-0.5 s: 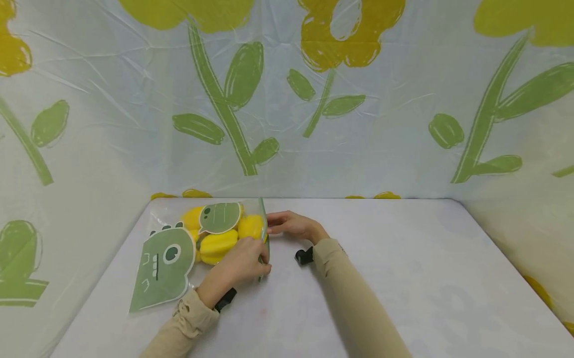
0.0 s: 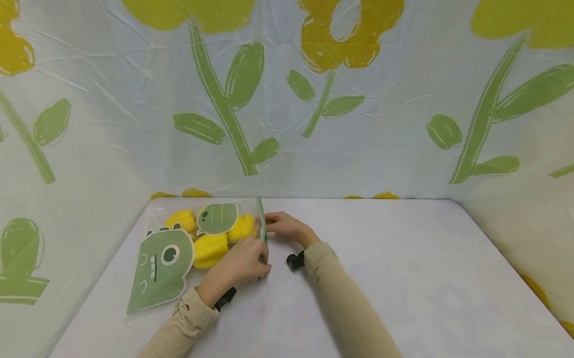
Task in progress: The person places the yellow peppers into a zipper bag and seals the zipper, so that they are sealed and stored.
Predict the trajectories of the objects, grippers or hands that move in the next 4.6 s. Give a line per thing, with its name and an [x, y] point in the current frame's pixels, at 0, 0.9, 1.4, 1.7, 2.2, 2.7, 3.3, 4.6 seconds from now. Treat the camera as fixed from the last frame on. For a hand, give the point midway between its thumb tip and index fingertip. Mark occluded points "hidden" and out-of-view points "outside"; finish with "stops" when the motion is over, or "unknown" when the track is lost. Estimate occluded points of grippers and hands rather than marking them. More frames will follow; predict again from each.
clear zipper bag with green dinosaur print: [201, 247] [232, 236] stops
yellow bell pepper: [241, 228] [273, 228] stops
yellow bell pepper: [210, 250] [239, 241] stops
yellow bell pepper: [181, 222] [217, 209] stops
left hand: [268, 269] [292, 267] [288, 275] [289, 272] [296, 269] stops
right hand: [258, 225] [296, 216] [309, 239] [300, 277] [305, 274] [304, 278] [300, 264] [297, 194]

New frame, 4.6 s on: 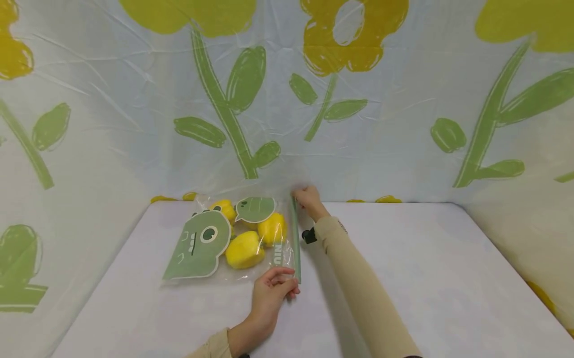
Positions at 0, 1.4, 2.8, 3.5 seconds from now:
clear zipper bag with green dinosaur print: [235, 239] [238, 239] [287, 238] [286, 239]
yellow bell pepper: [272, 230] [272, 230] [321, 229] [319, 231]
yellow bell pepper: [245, 250] [245, 250] [297, 250] [296, 252]
yellow bell pepper: [222, 211] [222, 211] [271, 211] [269, 211]
left hand: [298, 278] [261, 259] [232, 244] [232, 246]
right hand: [299, 198] [302, 238] [347, 236] [346, 238]

